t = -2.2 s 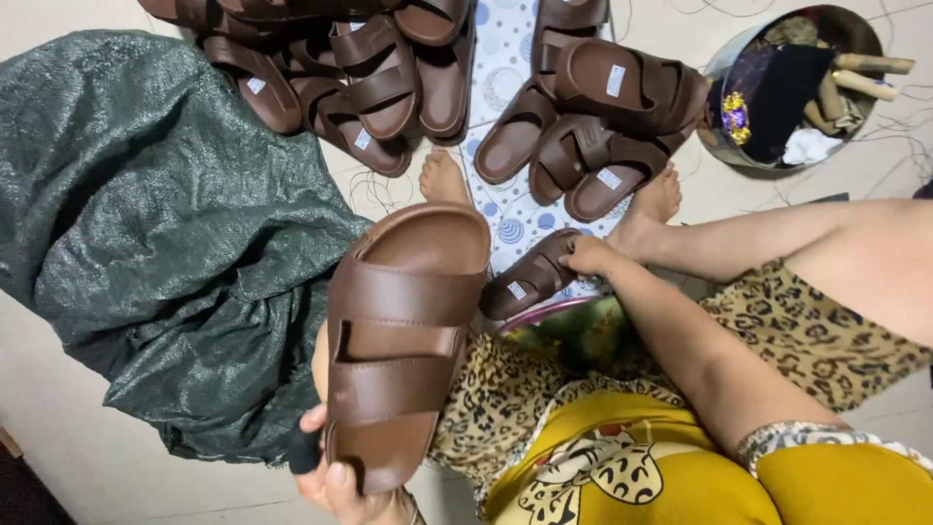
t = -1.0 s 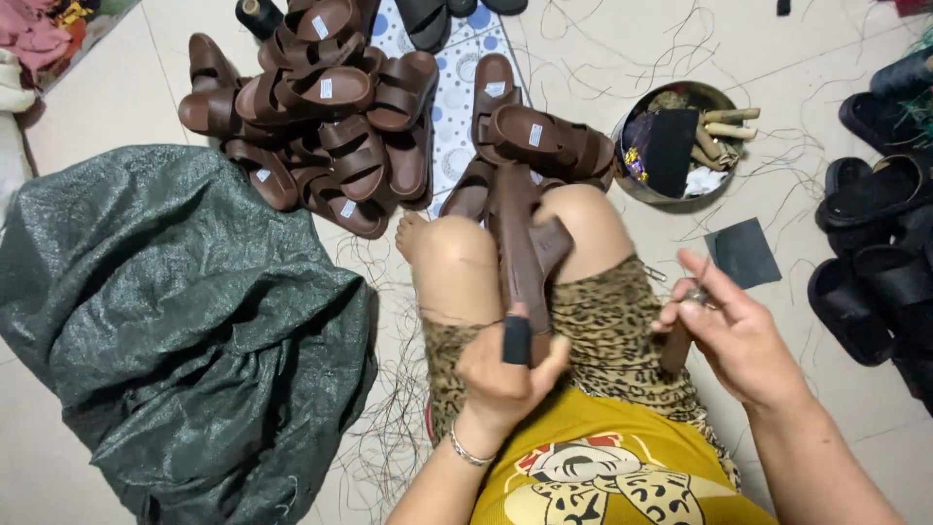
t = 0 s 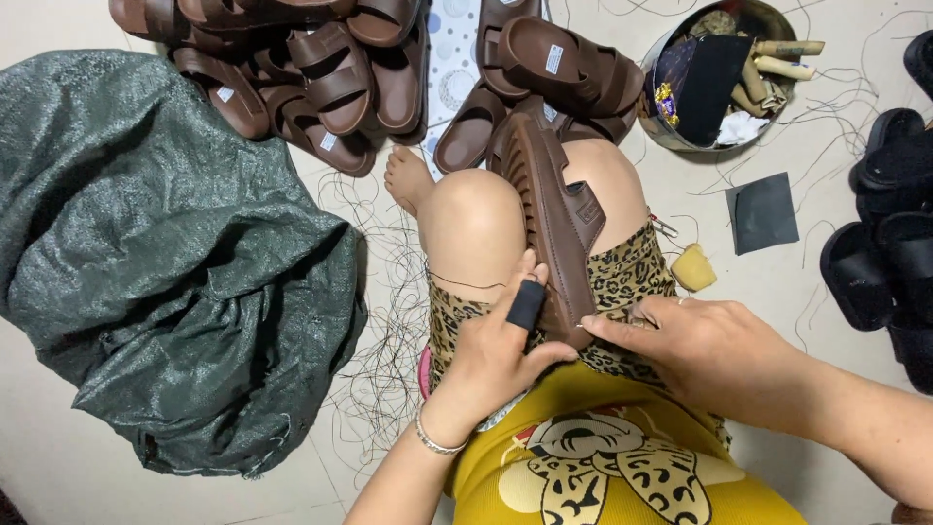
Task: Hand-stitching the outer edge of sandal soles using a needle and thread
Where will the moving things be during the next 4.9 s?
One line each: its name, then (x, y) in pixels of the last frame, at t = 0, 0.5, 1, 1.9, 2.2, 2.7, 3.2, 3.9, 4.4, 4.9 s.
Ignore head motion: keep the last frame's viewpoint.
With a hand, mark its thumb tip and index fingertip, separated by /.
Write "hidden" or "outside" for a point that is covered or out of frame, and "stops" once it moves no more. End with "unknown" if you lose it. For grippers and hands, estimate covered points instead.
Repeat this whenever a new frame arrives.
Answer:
brown two-strap sandal: (554, 230) (553, 216) (570, 309) (552, 238) (554, 227) stops
wooden-handled stitching awl: (634, 324) (615, 312) (652, 353) (621, 311) (713, 299) (643, 310) (646, 313) (660, 334) (639, 309) (642, 312)
left hand: (573, 355)/(540, 266) (591, 338)/(556, 254) outside/(443, 348) (563, 348)/(544, 365) (500, 344)/(493, 347) (551, 353)/(530, 303) (552, 343)/(526, 296) (541, 331)/(514, 284) (541, 345)/(513, 298) (545, 333)/(522, 284)
right hand: (658, 362)/(598, 323) (593, 310)/(598, 310) (587, 425)/(576, 444) (594, 323)/(596, 306) (755, 333)/(697, 303) (649, 336)/(610, 312) (656, 340)/(613, 309) (685, 370)/(618, 337) (647, 338)/(600, 309) (656, 336)/(607, 300)

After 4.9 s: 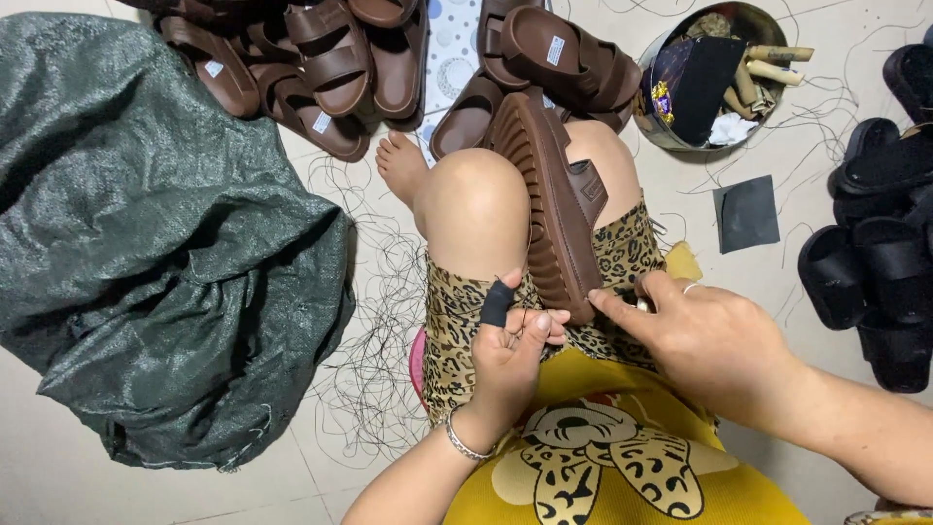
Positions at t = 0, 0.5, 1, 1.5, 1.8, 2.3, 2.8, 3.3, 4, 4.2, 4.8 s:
wooden-handled stitching awl: (639, 302) (604, 300) (638, 303) (605, 306) (595, 305) (656, 296) (628, 295) (669, 311) (649, 316) (794, 329) (696, 309)
left hand: (543, 320)/(520, 272) (530, 307)/(508, 267) (549, 323)/(525, 270) (550, 323)/(525, 286) (547, 307)/(553, 301) (522, 314)/(521, 315) (543, 307)/(531, 269) (543, 318)/(551, 273) (330, 341)/(306, 311) (280, 350)/(263, 327) (388, 306)/(378, 270)
right hand: (653, 324)/(606, 287) (605, 300)/(592, 299) (635, 323)/(612, 311) (608, 317)/(579, 304) (587, 300)/(574, 292) (662, 316)/(631, 292) (606, 300)/(598, 283) (720, 337)/(636, 302) (615, 325)/(617, 335) (857, 250)/(859, 279) (735, 264)/(733, 225)

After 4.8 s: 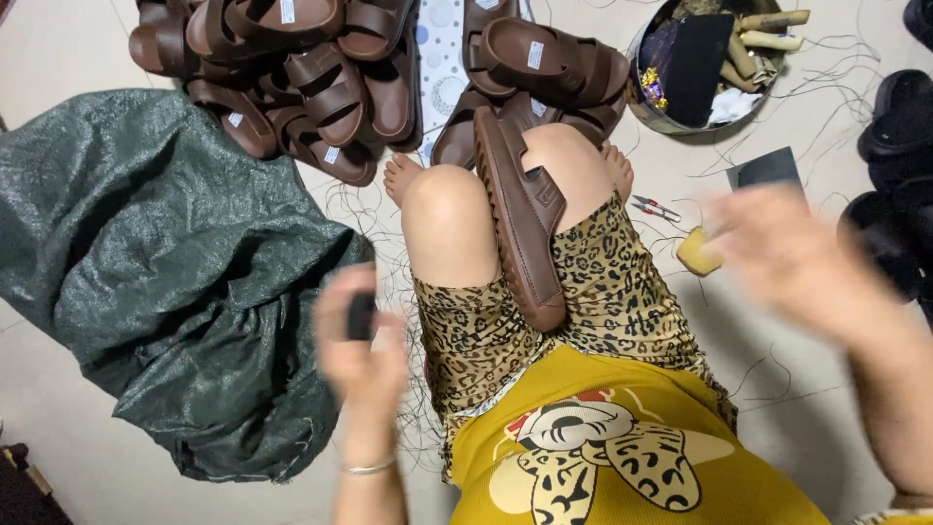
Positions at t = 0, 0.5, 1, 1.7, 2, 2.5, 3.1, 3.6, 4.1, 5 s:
wooden-handled stitching awl: (688, 294) (615, 282) (590, 287) (616, 282) (611, 289) (593, 288) (705, 289) (643, 291) (612, 305) hidden
left hand: (386, 308)/(371, 276) (547, 323)/(512, 239) (560, 312)/(507, 233) (571, 317)/(528, 244) (566, 320)/(523, 244) (509, 338)/(510, 313) (483, 297)/(470, 264) (504, 310)/(500, 283) (498, 315)/(495, 287) (537, 332)/(529, 276)
right hand: (729, 249)/(722, 210) (634, 308)/(577, 284) (578, 287)/(567, 279) (620, 302)/(578, 285) (604, 300)/(578, 284) (582, 298)/(573, 275) (701, 319)/(650, 277) (606, 307)/(602, 305) (592, 303)/(590, 295) (594, 374)/(589, 370)

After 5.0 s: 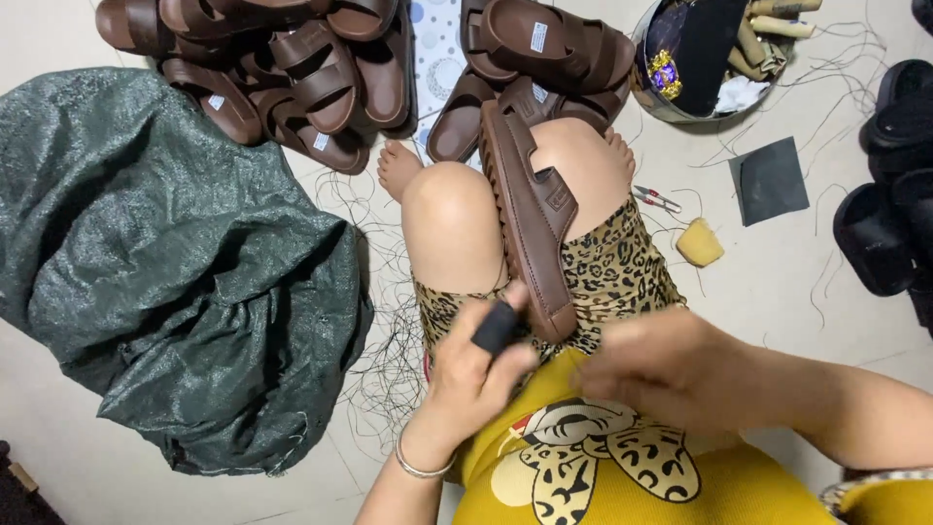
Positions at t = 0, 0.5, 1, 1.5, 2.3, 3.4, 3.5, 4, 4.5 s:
wooden-handled stitching awl: hidden hidden (617, 298) (593, 293) (610, 292) (593, 288) (626, 283) (650, 289) (633, 286)
left hand: (534, 347)/(524, 289) (528, 409)/(516, 428) (543, 352)/(509, 256) (550, 330)/(516, 251) (537, 338)/(534, 304) (537, 332)/(519, 272) (520, 327)/(513, 327) (533, 374)/(529, 365) (586, 356)/(577, 364)
right hand: (595, 397)/(590, 392) (617, 253)/(625, 283) (614, 328)/(568, 304) (580, 304)/(584, 290) (607, 320)/(570, 290) (590, 309)/(557, 280) (620, 308)/(578, 275) (615, 316)/(624, 325) (593, 299)/(606, 314)

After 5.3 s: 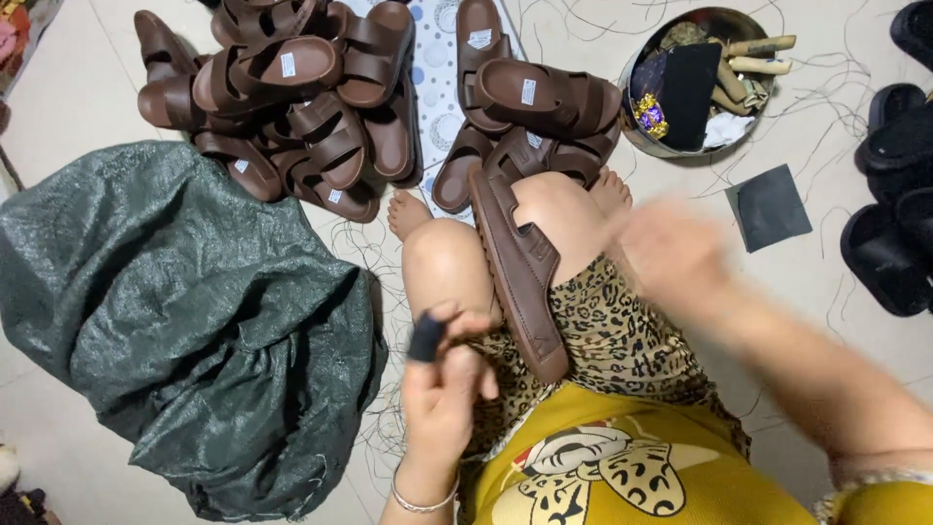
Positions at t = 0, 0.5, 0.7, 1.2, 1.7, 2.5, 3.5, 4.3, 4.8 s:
brown two-strap sandal: (518, 270) (518, 270) (518, 270) (518, 270) (518, 251) (511, 238) (531, 260) stops
wooden-handled stitching awl: (638, 287) (646, 273) (627, 342) (619, 292) (601, 317) (575, 312) (648, 345) (658, 361) (616, 323)
left hand: (468, 350)/(455, 305) (445, 342)/(442, 319) (541, 413)/(506, 434) (531, 403)/(519, 435) (534, 374)/(502, 290) (551, 350)/(497, 272) (483, 345)/(468, 308) (507, 358)/(505, 330) (443, 338)/(421, 307)
right hand: (632, 236)/(608, 233) (613, 285)/(598, 252) (608, 365)/(580, 334) (592, 278)/(625, 319) (610, 343)/(560, 323) (543, 317)/(556, 312) (628, 388)/(651, 391) (620, 386)/(646, 400) (575, 356)/(564, 307)

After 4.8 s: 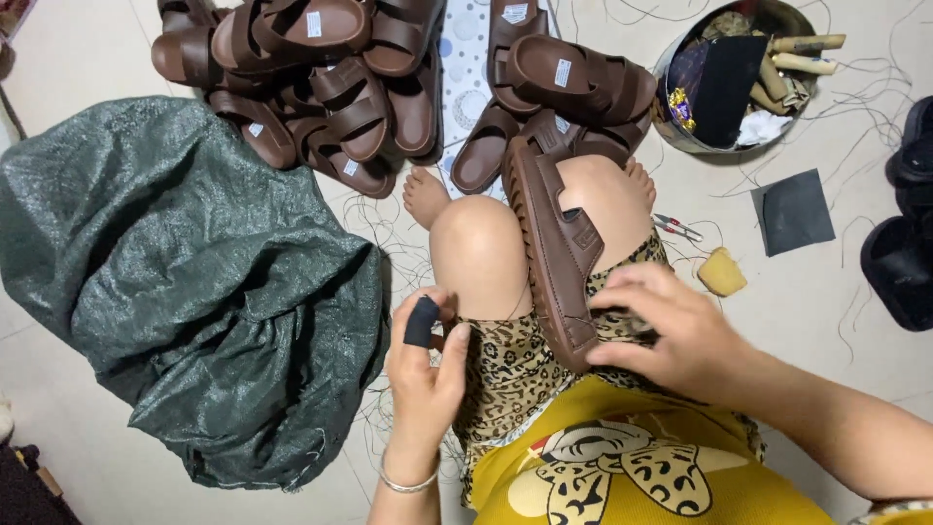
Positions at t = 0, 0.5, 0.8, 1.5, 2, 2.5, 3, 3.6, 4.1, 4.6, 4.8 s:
brown two-strap sandal: (343, 157) (343, 157) (343, 157) (343, 157) (343, 157) (343, 157) (330, 153) (327, 175) (313, 168) (321, 192) (297, 193)
wooden-handled stitching awl: (641, 324) (682, 310) (710, 276) (647, 329) (668, 279) (646, 302) (676, 276) (669, 269) (672, 271) (679, 275) (678, 279)
left hand: (465, 327)/(446, 293) (542, 370)/(541, 350) (393, 322)/(397, 314) (567, 386)/(556, 314) (559, 427)/(532, 449) (363, 219)/(351, 221) (388, 169)/(377, 176) (380, 253)/(360, 240) (376, 274)/(340, 258) (336, 307)/(351, 274) (321, 316)/(337, 275)
right hand: (598, 355)/(588, 305) (685, 320)/(643, 293) (683, 265)/(669, 281) (636, 346)/(615, 319) (643, 257)/(667, 301) (618, 300)/(607, 298) (646, 272)/(632, 282) (642, 265)/(628, 274) stops

